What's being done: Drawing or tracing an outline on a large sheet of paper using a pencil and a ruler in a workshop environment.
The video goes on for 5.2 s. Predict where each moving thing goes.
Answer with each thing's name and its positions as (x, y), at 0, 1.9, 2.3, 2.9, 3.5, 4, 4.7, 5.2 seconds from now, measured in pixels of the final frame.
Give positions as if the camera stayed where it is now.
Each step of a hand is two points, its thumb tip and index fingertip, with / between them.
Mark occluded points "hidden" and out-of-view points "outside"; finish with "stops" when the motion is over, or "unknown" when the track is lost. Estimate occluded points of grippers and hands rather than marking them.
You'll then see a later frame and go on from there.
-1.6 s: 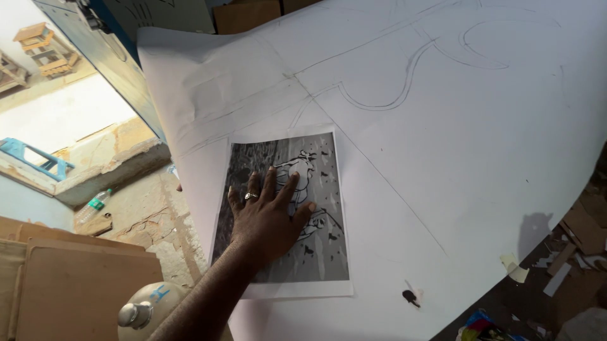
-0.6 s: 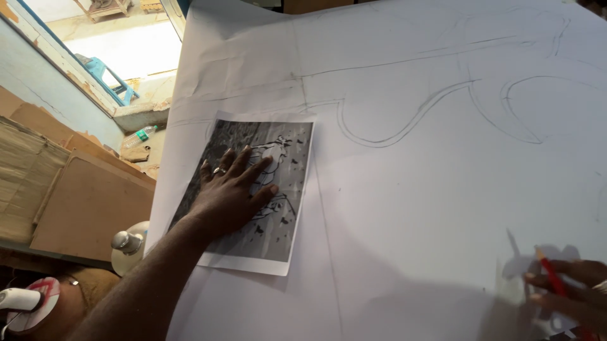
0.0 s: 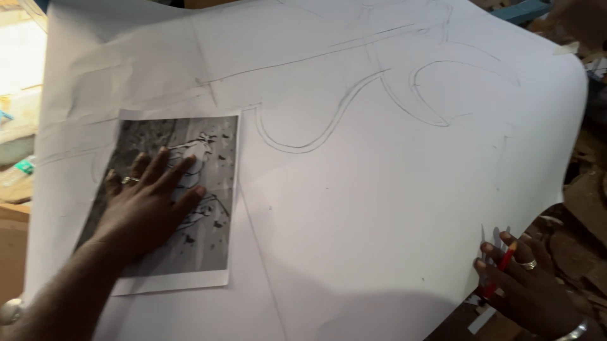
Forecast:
red pencil with black end: (500, 270) hidden (525, 192) (339, 133) (292, 108) (282, 108) (285, 111) (285, 112)
black-and-white printed picture: (166, 199) hidden (134, 205) (133, 199) stops

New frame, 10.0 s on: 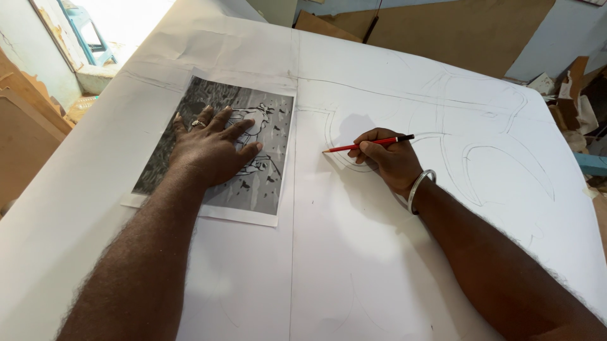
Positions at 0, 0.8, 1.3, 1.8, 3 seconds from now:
red pencil with black end: (368, 144) (369, 158) (371, 163) (371, 161) (371, 139)
right hand: (363, 144)/(359, 144) (367, 159)/(362, 159) (368, 166)/(365, 168) (367, 162)/(362, 163) (365, 140)/(360, 140)

